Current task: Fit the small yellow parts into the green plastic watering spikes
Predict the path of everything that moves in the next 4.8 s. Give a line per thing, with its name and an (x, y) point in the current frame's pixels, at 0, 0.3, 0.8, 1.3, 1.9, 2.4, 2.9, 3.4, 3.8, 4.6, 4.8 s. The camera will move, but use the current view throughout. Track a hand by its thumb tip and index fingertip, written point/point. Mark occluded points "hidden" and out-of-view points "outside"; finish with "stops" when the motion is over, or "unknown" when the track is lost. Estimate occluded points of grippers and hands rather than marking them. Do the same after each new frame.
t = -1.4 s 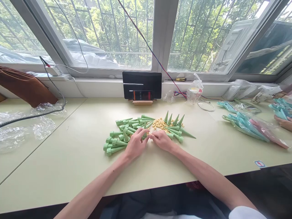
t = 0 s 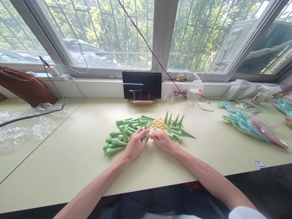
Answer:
left hand: (149, 136)/(151, 133) (148, 137)/(148, 123) (150, 136)/(149, 132) (151, 137)/(149, 137) stops

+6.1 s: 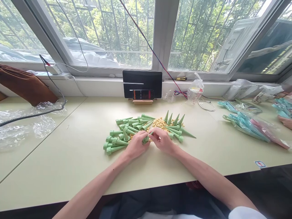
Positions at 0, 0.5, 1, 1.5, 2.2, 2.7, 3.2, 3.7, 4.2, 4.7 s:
green plastic watering spike: (147, 138) (148, 137) (155, 124) (160, 115) (162, 116) (161, 117) stops
left hand: (148, 141)/(150, 141) (150, 138)/(152, 137) (147, 134)/(150, 133) (149, 136)/(151, 136) (149, 136)/(151, 138) stops
right hand: (150, 135)/(149, 136) (151, 134)/(150, 135) (158, 127)/(154, 126) (161, 121)/(157, 117) (162, 121)/(159, 121) (164, 120)/(159, 118) (164, 120)/(159, 121) (163, 118)/(160, 117) (163, 117)/(161, 114) (163, 119)/(162, 118)

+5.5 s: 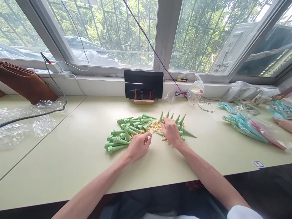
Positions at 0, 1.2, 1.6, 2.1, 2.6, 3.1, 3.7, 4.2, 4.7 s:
green plastic watering spike: (149, 124) (148, 124) (149, 125) (148, 130) (148, 130) (149, 126) (145, 125) (141, 122) (142, 123)
left hand: (150, 139)/(153, 139) (148, 137)/(151, 130) (147, 138)/(150, 131) (148, 137)/(150, 131) (146, 137)/(151, 131) (149, 133)/(148, 127) (148, 129)/(146, 126) (145, 127)/(145, 127) (144, 126)/(146, 126)
right hand: (162, 123)/(162, 123) (160, 126)/(160, 125) (159, 126)/(158, 125) (151, 135)/(147, 132) (152, 136)/(147, 131) (152, 133)/(148, 128) (150, 134)/(148, 130) (147, 140)/(144, 139) (150, 139)/(148, 140)

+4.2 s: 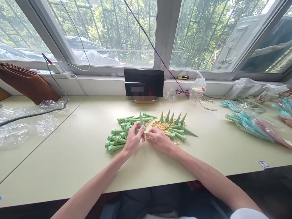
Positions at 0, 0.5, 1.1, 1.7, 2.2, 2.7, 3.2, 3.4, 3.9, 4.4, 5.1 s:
green plastic watering spike: (141, 121) (143, 122) (144, 122) (146, 123) (147, 125) (149, 124) (149, 125) (148, 125) stops
small yellow plastic part: hidden (147, 134) (147, 135) (150, 130) (155, 125) (154, 126) (154, 127) (154, 126) (153, 127) stops
left hand: (146, 126)/(145, 126) (144, 125)/(147, 125) (147, 127)/(147, 128) (150, 130)/(151, 130) (151, 131)/(153, 127) (150, 131)/(154, 127) (152, 131)/(155, 128) (152, 132)/(155, 129) (151, 131)/(154, 131) (150, 130)/(153, 131) (152, 132)/(152, 125)
right hand: (148, 139)/(145, 138) (150, 138)/(148, 139) (149, 135)/(149, 137) (151, 133)/(149, 135) (157, 127)/(154, 126) (156, 128)/(153, 127) stops

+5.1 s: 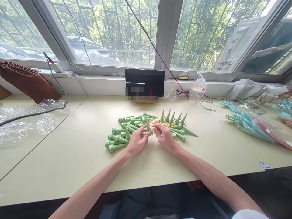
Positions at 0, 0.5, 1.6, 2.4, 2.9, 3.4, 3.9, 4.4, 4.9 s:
small yellow plastic part: (153, 129) (153, 130) (151, 132) (151, 131) (153, 131) (153, 132) (156, 132) (155, 133) (154, 137)
left hand: (152, 132)/(153, 125) (150, 130)/(152, 126) (153, 136)/(152, 127) (154, 135)/(151, 130) (155, 135)/(153, 127) (154, 135)/(152, 126) (153, 135)/(155, 126) (151, 131)/(153, 130) (151, 132)/(152, 136)
right hand: (154, 129)/(152, 129) (153, 130)/(151, 129) (151, 133)/(149, 132) (151, 133)/(151, 130) (152, 132)/(152, 126) (150, 134)/(160, 139) (152, 133)/(160, 141) (151, 135)/(161, 141) (149, 139)/(161, 141)

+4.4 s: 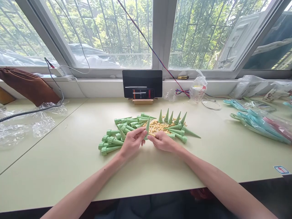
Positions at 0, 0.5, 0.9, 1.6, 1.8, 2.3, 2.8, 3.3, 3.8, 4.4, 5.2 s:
left hand: (147, 132)/(150, 132) (147, 133)/(149, 138) (148, 133)/(152, 132) (148, 133)/(151, 132) (148, 133)/(152, 131) (148, 133)/(151, 131) (148, 133)/(151, 130) (149, 133)/(151, 130) (145, 129)/(147, 136) (145, 128)/(146, 136) (145, 129)/(149, 133)

